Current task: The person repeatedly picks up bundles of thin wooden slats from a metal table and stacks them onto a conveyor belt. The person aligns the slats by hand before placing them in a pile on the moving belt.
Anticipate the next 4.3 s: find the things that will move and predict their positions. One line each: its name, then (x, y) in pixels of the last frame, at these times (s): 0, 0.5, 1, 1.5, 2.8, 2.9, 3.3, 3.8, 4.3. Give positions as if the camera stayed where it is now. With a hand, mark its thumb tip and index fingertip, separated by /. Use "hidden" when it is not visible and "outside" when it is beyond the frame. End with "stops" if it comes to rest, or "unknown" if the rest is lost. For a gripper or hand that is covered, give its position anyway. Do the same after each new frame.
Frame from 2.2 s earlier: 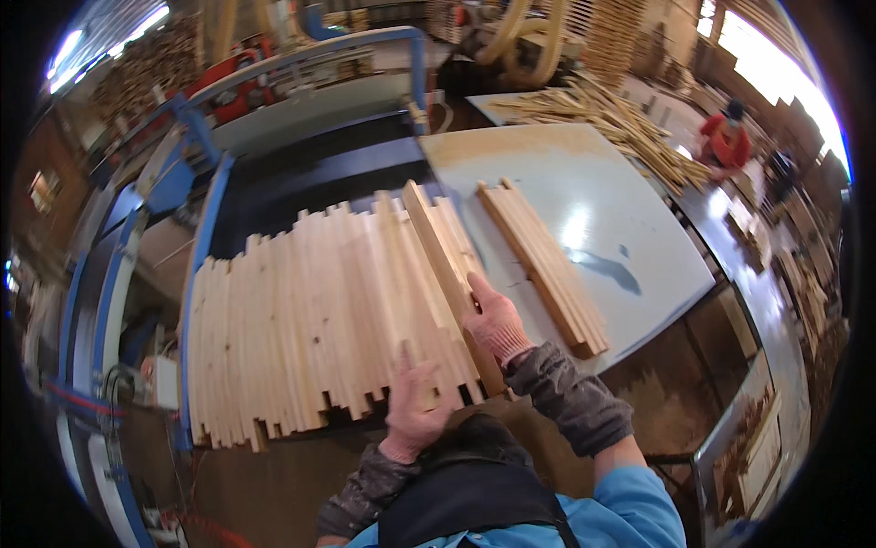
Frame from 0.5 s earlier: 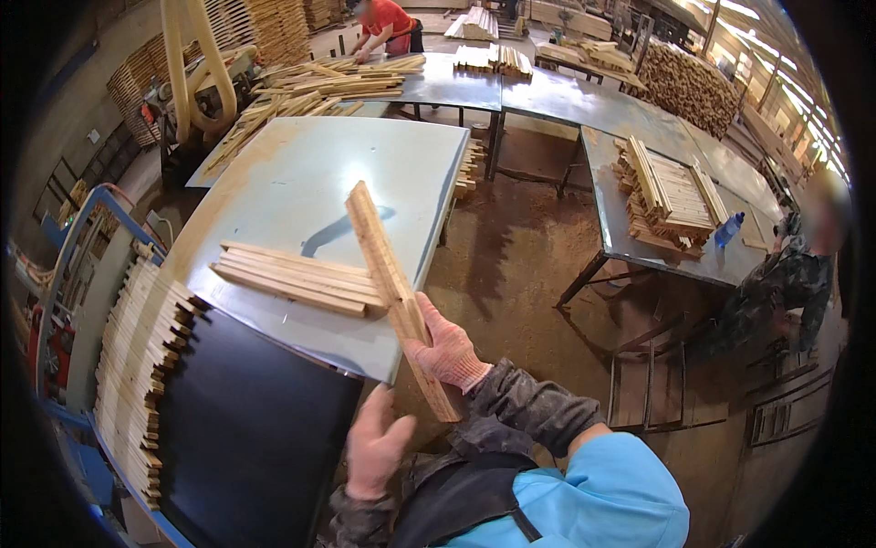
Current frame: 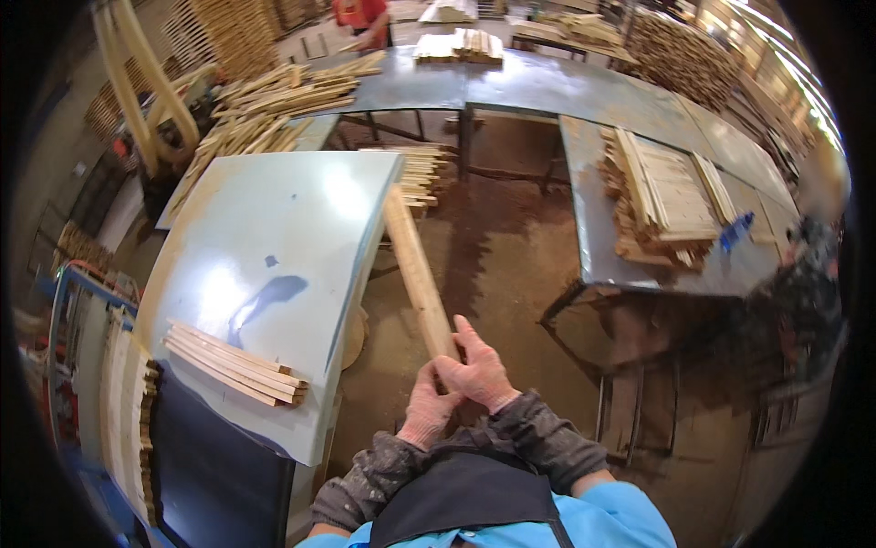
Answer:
single wooden slat: (424, 295) (457, 170) (429, 117) (376, 132) (382, 136) (382, 136) hidden hidden hidden
left hand: (467, 393)/(446, 363) (451, 228)/(430, 214) (358, 160)/(346, 148) (357, 167)/(343, 160) (419, 138)/(408, 145) (432, 132)/(422, 140) (500, 110)/(495, 116) (468, 83)/(458, 86) (457, 61)/(440, 57)
right hand: (437, 361)/(460, 318) (496, 264)/(497, 254) (468, 195)/(470, 194) (409, 200)/(409, 195) (486, 177)/(486, 180) (492, 175)/(494, 178) (512, 123)/(518, 131) (495, 80)/(504, 82) (478, 62)/(488, 62)

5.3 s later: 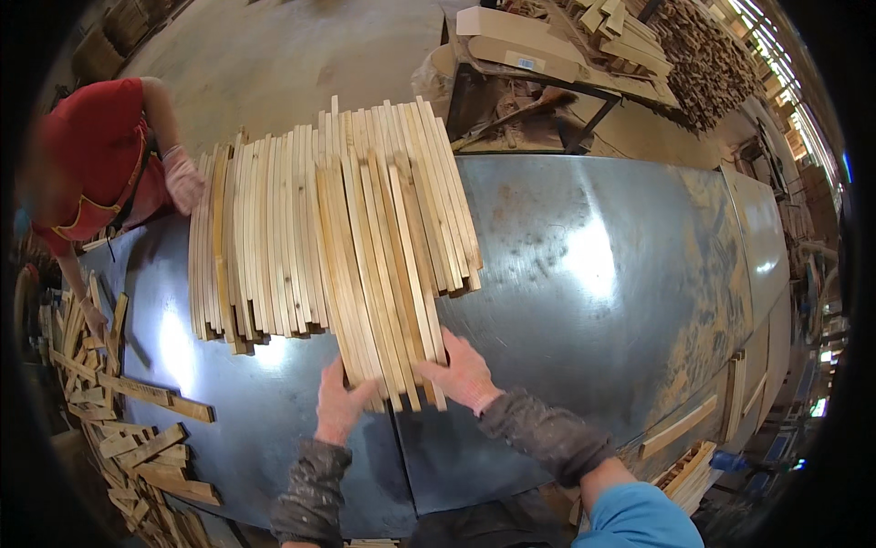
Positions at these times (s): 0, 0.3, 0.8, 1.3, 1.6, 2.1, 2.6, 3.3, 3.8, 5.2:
bundle of tan wooden slats: (379, 281) (393, 320) (513, 390) (526, 409) (526, 417) stops
brown wooden slat: hidden hidden hidden (556, 405) (563, 425) (569, 432) (568, 439) (555, 432) (600, 449) (642, 513)
left hand: (373, 377)/(352, 356) (397, 404)/(377, 387) (503, 475)/(470, 450) (513, 480)/(481, 473) (519, 489)/(492, 483) (569, 495)/(554, 486) (557, 496)/(556, 492) (557, 510)/(553, 499) (571, 513)/(565, 505) (457, 422)/(443, 415)
right hand: (417, 364)/(438, 332) (427, 395)/(447, 354) (524, 463)/(537, 423) (548, 466)/(552, 437) (560, 468)/(547, 451) (580, 457)/(555, 458) (585, 457)/(560, 458) (531, 446)/(525, 436) (594, 472)/(583, 464) (643, 537)/(648, 526)

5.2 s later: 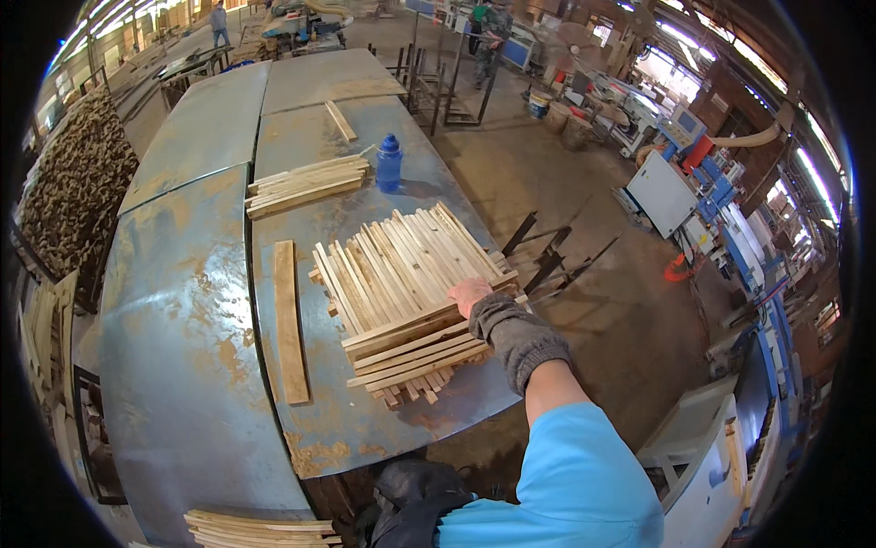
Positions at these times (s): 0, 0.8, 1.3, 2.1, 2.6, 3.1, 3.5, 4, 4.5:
bundle of tan wooden slats: (260, 530) (263, 537) (268, 535) (262, 537) outside outside outside outside outside
left hand: outside outside/(313, 547) outside (308, 547)/outside outside outside outside outside (501, 547)/(503, 543)
right hand: (470, 304)/(456, 295) (454, 296)/(455, 295) (293, 406)/(280, 394) (274, 521)/(268, 508) (279, 537)/(275, 527) outside outside outside outside

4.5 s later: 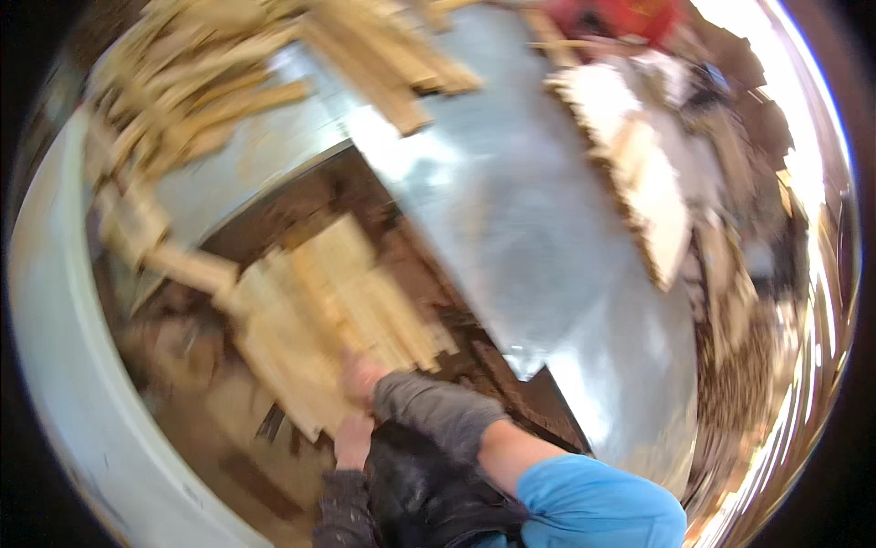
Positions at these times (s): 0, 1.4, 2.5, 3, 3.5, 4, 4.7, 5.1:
wide bundle of pale slats: (654, 219) (654, 219) (658, 224) (653, 275) (613, 369) (617, 376) (621, 383) (622, 402)
left hand: (371, 424)/(365, 424) (597, 233)/(579, 211) (615, 237)/(609, 208) (593, 305)/(593, 274) (521, 408)/(527, 365) (546, 376)/(544, 344) (593, 353)/(578, 323) (596, 393)/(582, 360)
right hand: (346, 377)/(347, 360) (638, 313)/(634, 310) (658, 268)/(661, 273) (642, 331)/(642, 337) (594, 431)/(589, 425) (595, 428)/(588, 424) (609, 417)/(609, 411) (603, 433)/(597, 424)

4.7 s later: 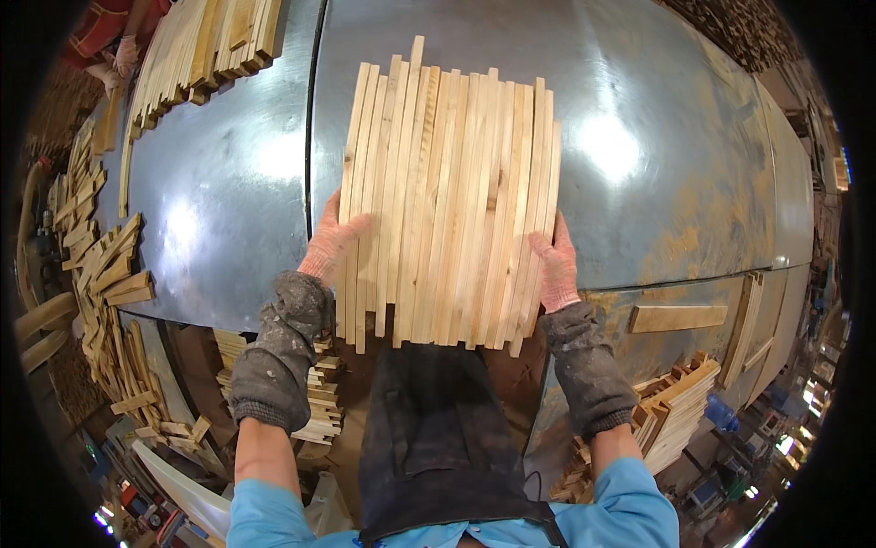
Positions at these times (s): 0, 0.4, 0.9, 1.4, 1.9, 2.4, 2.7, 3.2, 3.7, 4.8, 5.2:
wide bundle of pale slats: (449, 208) (449, 251) (255, 323) (252, 543) (260, 546) outside outside (263, 547) outside hidden hidden
small bundle of wooden slats: hidden hidden (281, 547) (281, 547) (281, 547) (273, 544) (275, 539) (261, 542) hidden hidden hidden
left hand: (371, 215)/(350, 189) (392, 277)/(374, 231) (266, 362)/(234, 324) (279, 540)/(261, 526) (272, 542)/(272, 534) outside outside/(281, 546) outside (254, 541)/(241, 531) (242, 198)/(245, 193) (213, 91)/(199, 98)
right hand: (534, 231)/(550, 207) (540, 263)/(542, 242) (376, 239)/(370, 206) (242, 492)/(227, 471) (247, 513)/(233, 495) (243, 523)/(233, 507) (243, 524)/(233, 506) (259, 534)/(244, 515) (329, 525)/(322, 500) (366, 232)/(378, 226) (337, 124)/(357, 126)

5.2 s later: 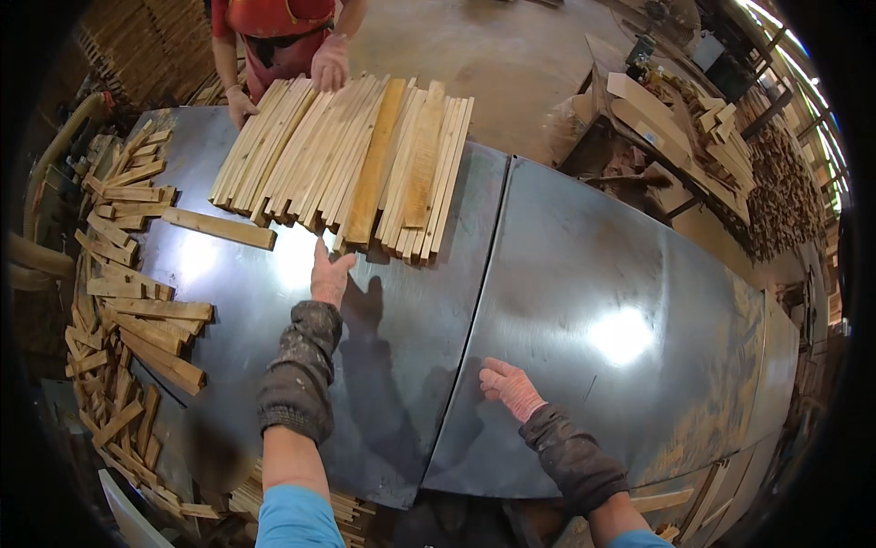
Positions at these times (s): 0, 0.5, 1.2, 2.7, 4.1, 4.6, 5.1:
bundle of mixed wooden slats: (408, 169) (402, 172) (424, 186) (559, 435) (551, 439) (553, 445) (563, 455)
dark golden wooden slat: (375, 162) (375, 162) (400, 182) (527, 433) (542, 457) (536, 464) (561, 467)
left hand: (351, 255)/(323, 239) (343, 249)/(314, 224) (396, 270)/(367, 237) (494, 490)/(470, 472) (521, 492)/(509, 467) (491, 491)/(495, 478) (508, 484)/(502, 461)
right hand: (484, 371)/(485, 363) (449, 274)/(464, 258) (463, 251)/(482, 232) (525, 487)/(545, 461) (500, 510)/(519, 487) (507, 505)/(522, 486) (510, 528)/(532, 494)

